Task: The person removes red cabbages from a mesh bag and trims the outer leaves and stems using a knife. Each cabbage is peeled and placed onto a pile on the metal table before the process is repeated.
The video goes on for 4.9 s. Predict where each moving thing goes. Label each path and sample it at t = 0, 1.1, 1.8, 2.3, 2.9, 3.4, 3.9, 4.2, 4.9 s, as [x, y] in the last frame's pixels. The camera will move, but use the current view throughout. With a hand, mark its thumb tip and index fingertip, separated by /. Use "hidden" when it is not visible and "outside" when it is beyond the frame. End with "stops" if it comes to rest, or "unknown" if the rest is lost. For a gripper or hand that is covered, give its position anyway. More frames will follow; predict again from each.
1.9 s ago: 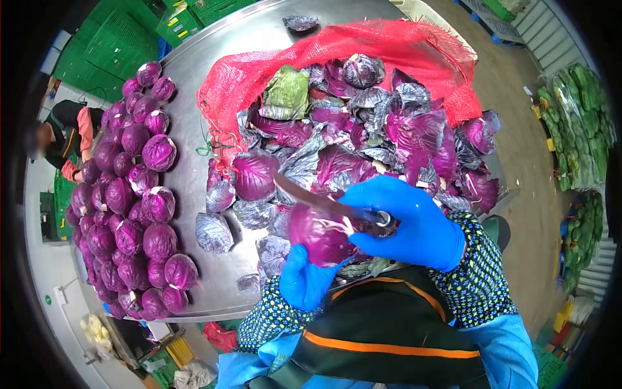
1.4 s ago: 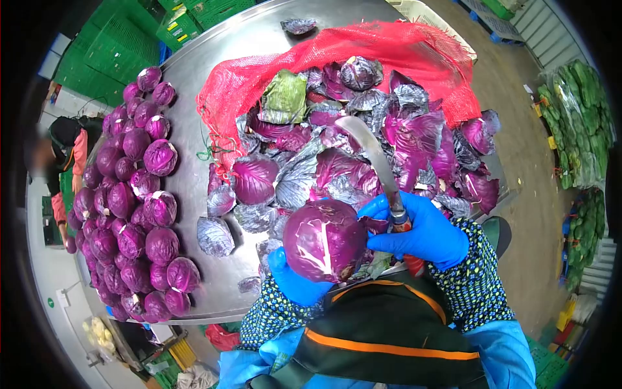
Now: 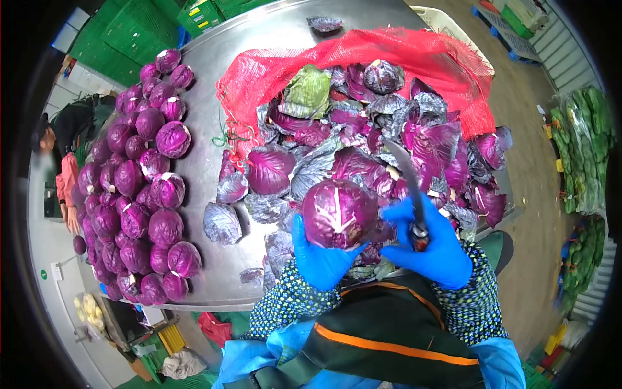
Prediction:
curved knife with red handle: [416, 204] [420, 252] [432, 221] [381, 213] [425, 179] [441, 201] [426, 181] [415, 220] [402, 249]
red cabbage: [339, 214] [363, 228] [364, 219] [373, 214] [368, 231] [363, 237] [368, 246] [365, 245] [350, 229]
left hand: [295, 214]/[335, 195] [321, 228]/[352, 197] [371, 239]/[357, 199] [388, 229]/[361, 190] [374, 262]/[358, 207] [368, 264]/[357, 197] [369, 277]/[371, 215] [366, 276]/[374, 218] [362, 255]/[339, 195]
right hand: [385, 256]/[386, 212] [387, 258]/[405, 211] [423, 233]/[427, 212] [400, 244]/[393, 221] [411, 195]/[415, 187] [439, 213]/[437, 190] [407, 212]/[409, 203] [402, 229]/[402, 220] [425, 258]/[416, 237]

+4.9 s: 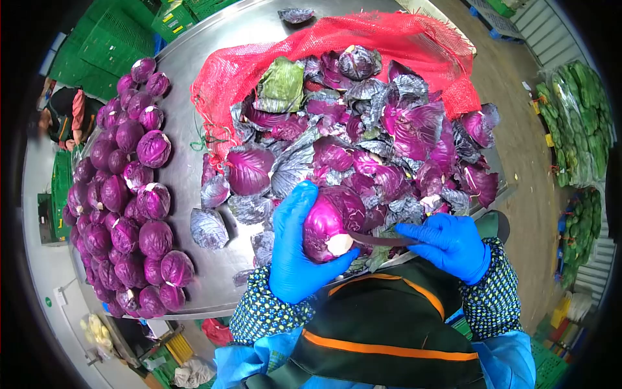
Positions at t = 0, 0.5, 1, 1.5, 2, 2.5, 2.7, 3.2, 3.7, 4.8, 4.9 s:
curved knife with red handle: [389, 240] [407, 167] [390, 232] [420, 193] [403, 207] [344, 219] [333, 229] [410, 146] [380, 204] [414, 192] [382, 177]
red cabbage: [330, 225] [351, 241] [306, 207] [298, 203] [315, 224] [313, 212] [318, 215] [344, 235] [335, 224] [328, 229] [335, 229]
left hand: [347, 250]/[313, 190] [363, 279]/[342, 213] [269, 218]/[301, 190] [255, 207]/[309, 187] [296, 226]/[302, 197] [338, 236]/[284, 185] [344, 239]/[291, 187] [364, 255]/[329, 206] [358, 253]/[301, 211] [351, 260]/[304, 202] [347, 261]/[302, 206]
right hand: [414, 248]/[402, 227] [392, 189]/[391, 186] [360, 242]/[351, 188] [409, 202]/[409, 188] [388, 210]/[366, 210] [378, 251]/[364, 222] [377, 253]/[351, 231] [402, 183]/[412, 146] [370, 211]/[361, 204] [386, 228]/[403, 165] [363, 239]/[376, 167]

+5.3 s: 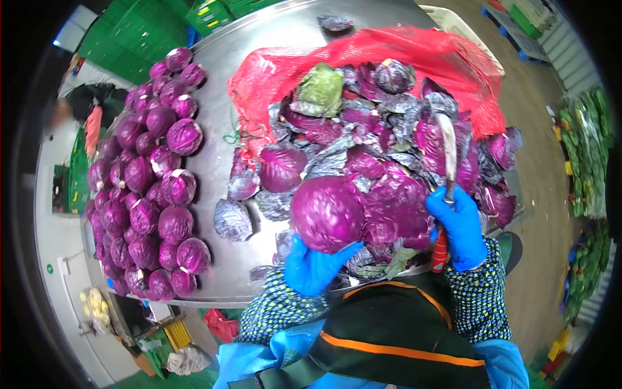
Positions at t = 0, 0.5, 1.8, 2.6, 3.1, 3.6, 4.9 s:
curved knife with red handle: [449, 185] [385, 219] [443, 176] [489, 178] [391, 204] [410, 220] [449, 214]
red cabbage: [328, 213] [320, 200] hidden hidden hidden hidden hidden
dark red cabbage: [394, 76] [394, 76] [394, 76] [387, 88] [365, 206] [360, 209] [407, 212]
left hand: [293, 231]/[324, 204] [285, 212]/[329, 192] [298, 108]/[307, 95] [399, 104]/[382, 70] [377, 225]/[353, 179] [367, 232]/[349, 187] [393, 240]/[382, 183]
right hand: [428, 200]/[431, 199] [360, 230]/[354, 200] [429, 179]/[427, 172] [476, 190]/[481, 174] [398, 234]/[400, 205] [403, 221]/[405, 211] [400, 248]/[430, 196]

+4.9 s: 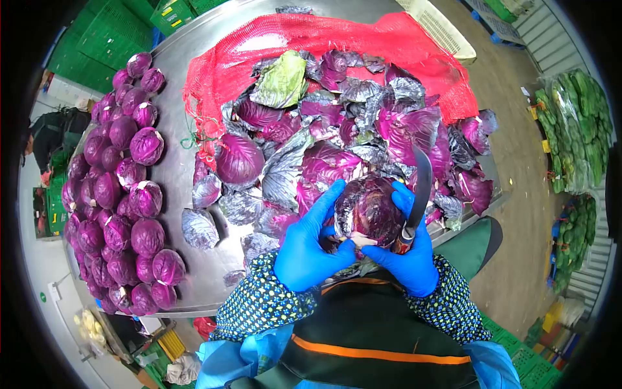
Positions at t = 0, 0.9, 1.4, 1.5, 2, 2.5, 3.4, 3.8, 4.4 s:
curved knife with red handle: [416, 212] [424, 201] [413, 201] [391, 201] [367, 193] [427, 200] [371, 195] [380, 201] [517, 202]
dark red cabbage: [369, 212] [381, 207] [372, 234] [356, 234] [350, 232] [339, 260] [346, 226] [336, 216] [532, 159]
left hand: [354, 244]/[338, 184] [306, 211]/[292, 181] [335, 238]/[316, 172] [359, 271]/[362, 208] [360, 255]/[341, 216] [316, 277]/[312, 186] [351, 251]/[338, 207] [344, 246]/[315, 204] [365, 85]/[343, 70]
right hand: [363, 252]/[393, 194] [406, 221]/[401, 187] [391, 246]/[377, 199] [377, 238]/[366, 198] [375, 207]/[371, 193] [412, 193]/[408, 190] [366, 214]/[372, 194] [367, 224]/[370, 197] [537, 184]/[531, 171]

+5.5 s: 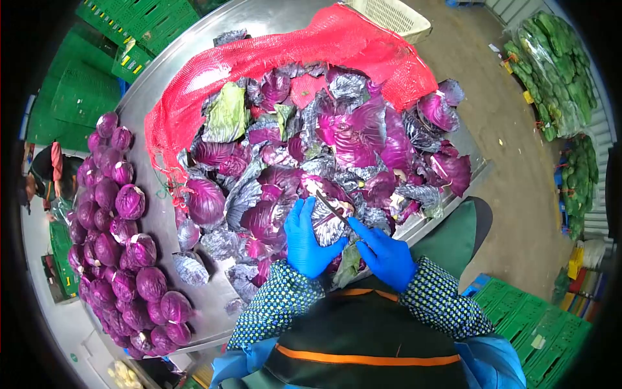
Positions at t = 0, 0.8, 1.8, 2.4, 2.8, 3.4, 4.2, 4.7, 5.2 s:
curved knife with red handle: [338, 214] [370, 221] [350, 202] [319, 214] [324, 193] [333, 234] [365, 208] [351, 244] [323, 228]
red cabbage: [328, 220] [324, 245] [316, 240] [306, 230] [300, 238] [309, 256] [287, 264] [315, 266] [301, 267]
left hand: [342, 240]/[309, 200] [318, 280]/[296, 214] [329, 256]/[296, 224] [323, 242]/[291, 214] [306, 252]/[279, 220] [326, 278]/[296, 238] [311, 286]/[248, 244] [287, 283]/[282, 263] [314, 299]/[298, 238]
right hand: [362, 252]/[357, 228] [357, 242]/[356, 223] [349, 232]/[349, 220] [329, 232]/[324, 209] [323, 220]/[326, 206] [342, 253]/[337, 227] [343, 205]/[345, 191] [341, 258]/[327, 228] [309, 238]/[302, 231]

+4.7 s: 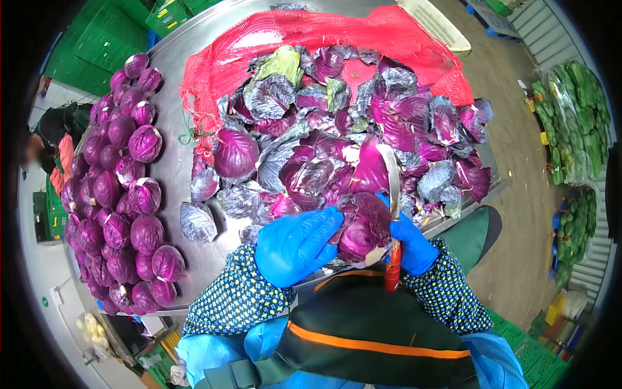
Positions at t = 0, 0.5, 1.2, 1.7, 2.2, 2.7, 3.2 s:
curved knife with red handle: [395, 214] [378, 190] [423, 166] [331, 192] [373, 184] [432, 160] [423, 162]
red cabbage: [362, 228] [350, 226] [314, 223] [324, 233] [304, 214] [153, 180] [98, 188]
left hand: [333, 240]/[337, 215] [353, 263]/[360, 191] [340, 270]/[284, 184] [341, 258]/[311, 195] [329, 249]/[277, 198] [155, 185]/[151, 167] [101, 188]/[105, 185]
right hand: [388, 223]/[369, 198] [366, 196]/[352, 192] [390, 173]/[389, 160] [339, 246]/[347, 177] [344, 230]/[352, 172] [412, 170]/[412, 158] [404, 167]/[406, 157]

